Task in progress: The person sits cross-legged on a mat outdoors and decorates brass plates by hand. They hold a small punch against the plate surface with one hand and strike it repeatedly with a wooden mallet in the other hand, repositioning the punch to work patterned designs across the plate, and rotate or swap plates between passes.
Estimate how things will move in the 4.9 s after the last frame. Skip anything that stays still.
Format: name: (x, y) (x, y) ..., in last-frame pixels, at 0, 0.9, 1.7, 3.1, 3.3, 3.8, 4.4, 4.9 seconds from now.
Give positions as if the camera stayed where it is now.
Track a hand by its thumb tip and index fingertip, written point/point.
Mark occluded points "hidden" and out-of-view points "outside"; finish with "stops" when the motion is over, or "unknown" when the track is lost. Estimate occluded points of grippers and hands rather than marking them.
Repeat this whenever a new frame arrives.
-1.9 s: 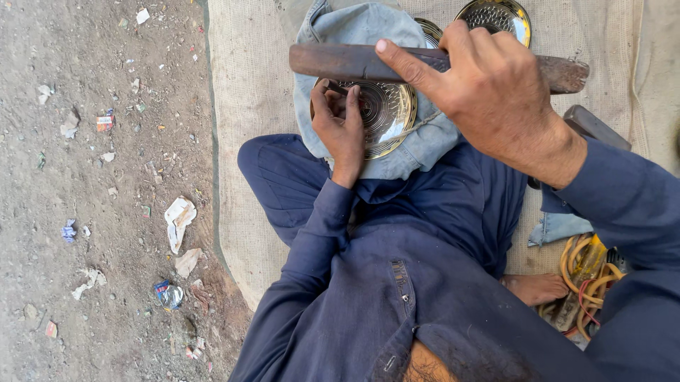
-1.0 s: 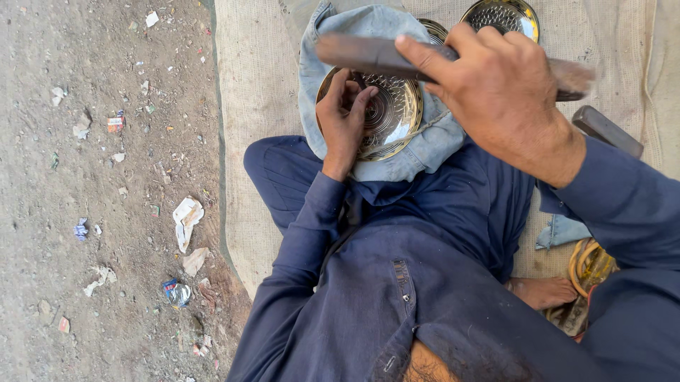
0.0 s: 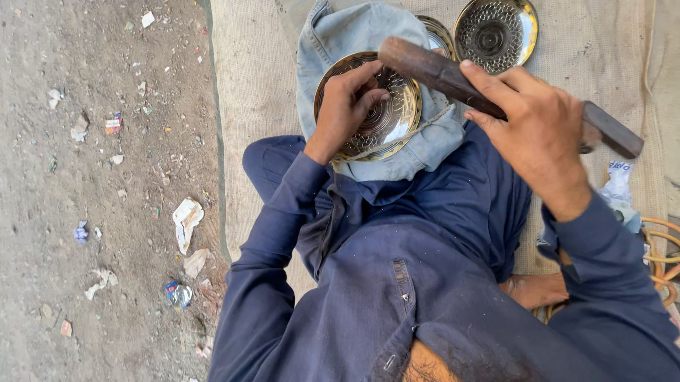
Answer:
dark wooden mallet stick: (483, 92) (452, 72) (473, 106) (458, 165) (462, 166) (470, 152) (443, 157) (471, 121)
small metal punch: (376, 80) (361, 80) (380, 84) (400, 100) (395, 87) (404, 97) (401, 110) (389, 85)
left hand: (386, 97)/(384, 60) (373, 94)/(358, 66) (386, 104)/(393, 67) (390, 116)/(415, 95) (387, 104)/(405, 79) (390, 110)/(417, 92) (386, 117)/(416, 105) (384, 102)/(403, 72)
right hand: (464, 117)/(467, 61) (453, 106)/(455, 51) (457, 137)/(482, 82) (438, 190)/(465, 167) (439, 190)/(456, 187) (432, 179)/(449, 178) (424, 189)/(444, 184) (437, 159)/(464, 153)

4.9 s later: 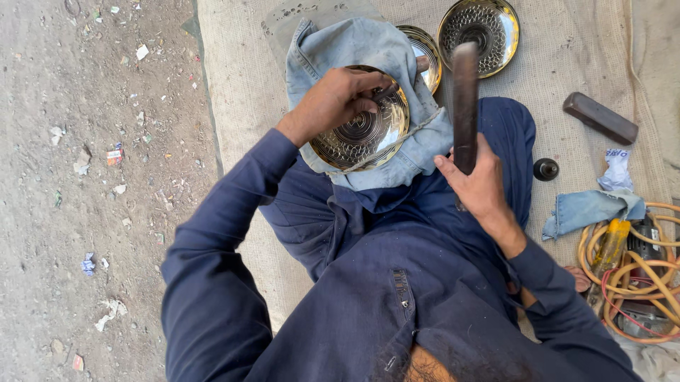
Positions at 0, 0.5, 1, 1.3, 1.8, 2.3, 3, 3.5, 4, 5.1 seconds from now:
dark wooden mallet stick: (464, 122) (447, 88) (442, 73) (419, 72) (461, 87) (453, 82) (436, 79) (390, 92) (412, 92) (419, 108)
small metal punch: (380, 93) (341, 98) (333, 103) (337, 98) (352, 88) (353, 99) (338, 104) hidden hidden hidden
left hand: (377, 110)/(392, 80) (354, 101)/(334, 87) (350, 99)/(327, 92) (352, 97)/(328, 84) (364, 98)/(348, 74) (357, 112)/(349, 84) (350, 107)/(330, 91) (340, 118)/(322, 110) (342, 120)/(321, 117) (342, 122)/(329, 117)
right hand: (435, 162)/(461, 154) (443, 116)/(454, 65) (425, 74)/(367, 58) (431, 80)/(371, 58) (442, 103)/(415, 55) (451, 108)/(446, 52) (423, 89)/(375, 61) (384, 101)/(336, 89) (378, 111)/(338, 94) (400, 116)/(360, 95)

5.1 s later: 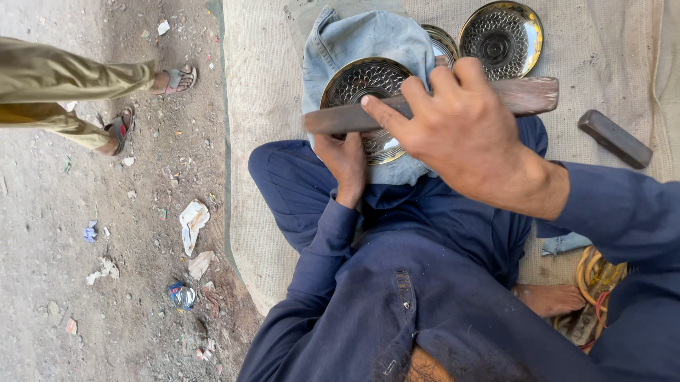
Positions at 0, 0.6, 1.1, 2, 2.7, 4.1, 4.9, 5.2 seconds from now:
dark wooden mallet stick: (430, 108) (462, 100) (469, 103) (509, 157) (569, 167) (549, 129) (439, 86) (482, 109)
small metal punch: hidden (373, 99) (384, 97) (258, 106) hidden hidden hidden hidden
small metal punch with red band: hidden hidden hidden hidden hidden (350, 118) (358, 107) (378, 100)
left hand: (353, 116)/(341, 111) (375, 112)/(372, 84) (384, 113)/(388, 85) (277, 104)/(263, 92) (335, 140)/(334, 128) (357, 120)/(337, 106) (374, 112)/(352, 95) (388, 112)/(379, 84)
right hand: (410, 115)/(373, 90) (461, 136)/(478, 73) (455, 147)/(479, 99) (489, 173)/(518, 156) (540, 173)/(545, 163) (522, 147)/(544, 131) (434, 112)/(399, 66) (477, 135)/(468, 78)

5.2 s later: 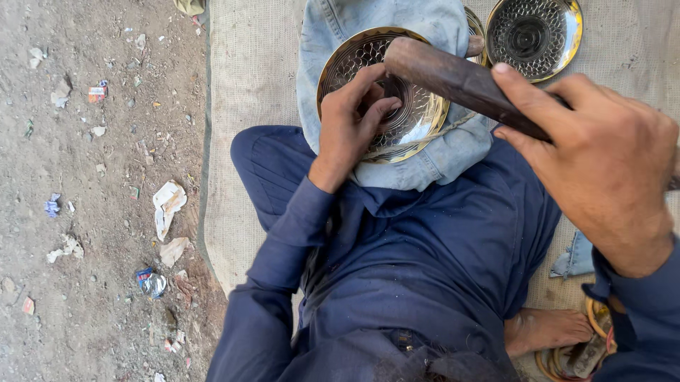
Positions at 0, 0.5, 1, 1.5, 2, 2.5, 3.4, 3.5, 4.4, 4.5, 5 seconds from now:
dark wooden mallet stick: (515, 108) (522, 140) (532, 109) (518, 102) (518, 81) (470, 67) (528, 82) (532, 97) (527, 137) (526, 131) (531, 100)
small metal punch with red band: (387, 87) (425, 97) (423, 92) (372, 86) (351, 92) (353, 90) (395, 74) (398, 75) (417, 84) (419, 86) (415, 81)
left hand: (396, 102)/(389, 68) (416, 116)/(437, 80) (413, 112)/(430, 74) (386, 97)/(373, 71) (369, 95)/(344, 80) (372, 92)/(346, 80) (400, 95)/(390, 54) (404, 95)/(399, 50) (412, 107)/(429, 67) (413, 107)/(431, 66) (410, 103)/(424, 62)
right hand: (502, 139)/(504, 69) (498, 166)/(542, 122) (500, 149)/(534, 102) (483, 119)/(471, 50) (481, 107)/(454, 53) (469, 89)/(430, 46) (513, 116)/(518, 46) (517, 127)/(529, 58) (499, 169)/(546, 125) (501, 165)/(547, 122) (498, 132)/(535, 77)

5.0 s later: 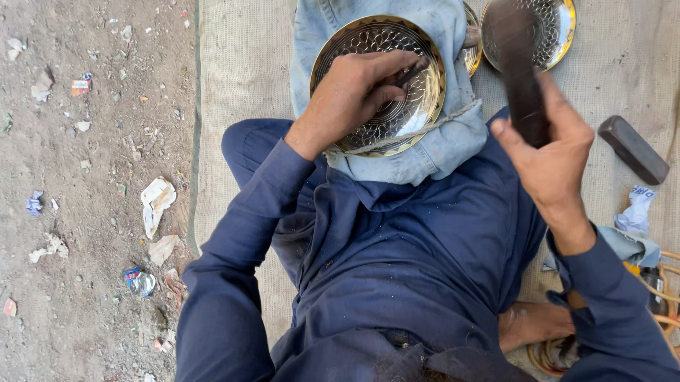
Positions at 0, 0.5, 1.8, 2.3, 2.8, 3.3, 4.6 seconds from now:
dark wooden mallet stick: (526, 93) (507, 62) (499, 60) (497, 60) (530, 85) (537, 116) (525, 113)
small metal punch with red band: (410, 74) (359, 73) (348, 94) (357, 82) (381, 79) (415, 86) (418, 89)
left hand: (405, 97)/(420, 54) (373, 86)/(353, 55) (366, 94)/(339, 83) (376, 92)/(352, 66) (392, 98)/(380, 60) (409, 109)/(423, 67) (407, 108)/(427, 68)
right hand: (493, 126)/(530, 70) (475, 80)/(465, 11) (471, 72)/(410, 23) (483, 106)/(453, 26) (501, 123)/(513, 43) (495, 161)/(533, 96) (490, 152)/(530, 102)

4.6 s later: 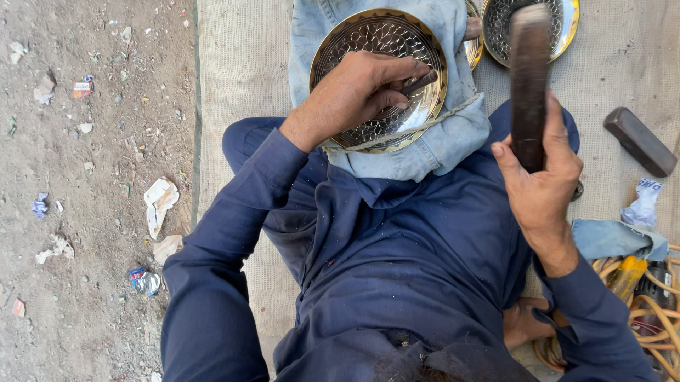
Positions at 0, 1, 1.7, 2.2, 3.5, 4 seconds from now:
dark wooden mallet stick: (528, 106) (472, 51) (508, 93) (475, 77) (500, 148) (507, 103)
small metal punch with red band: (419, 84) (353, 78) (321, 52) (295, 30) (429, 95) (409, 68)
left hand: (408, 103)/(428, 62) (370, 89)/(347, 64) (354, 103)/(330, 95) (315, 34)/(285, 21) (409, 105)/(445, 82) (404, 90)/(420, 46)
right hand: (493, 146)/(534, 94) (459, 85)/(422, 30) (431, 93)/(367, 49) (450, 99)/(473, 47) (481, 171)/(529, 137) (489, 136)/(514, 77)

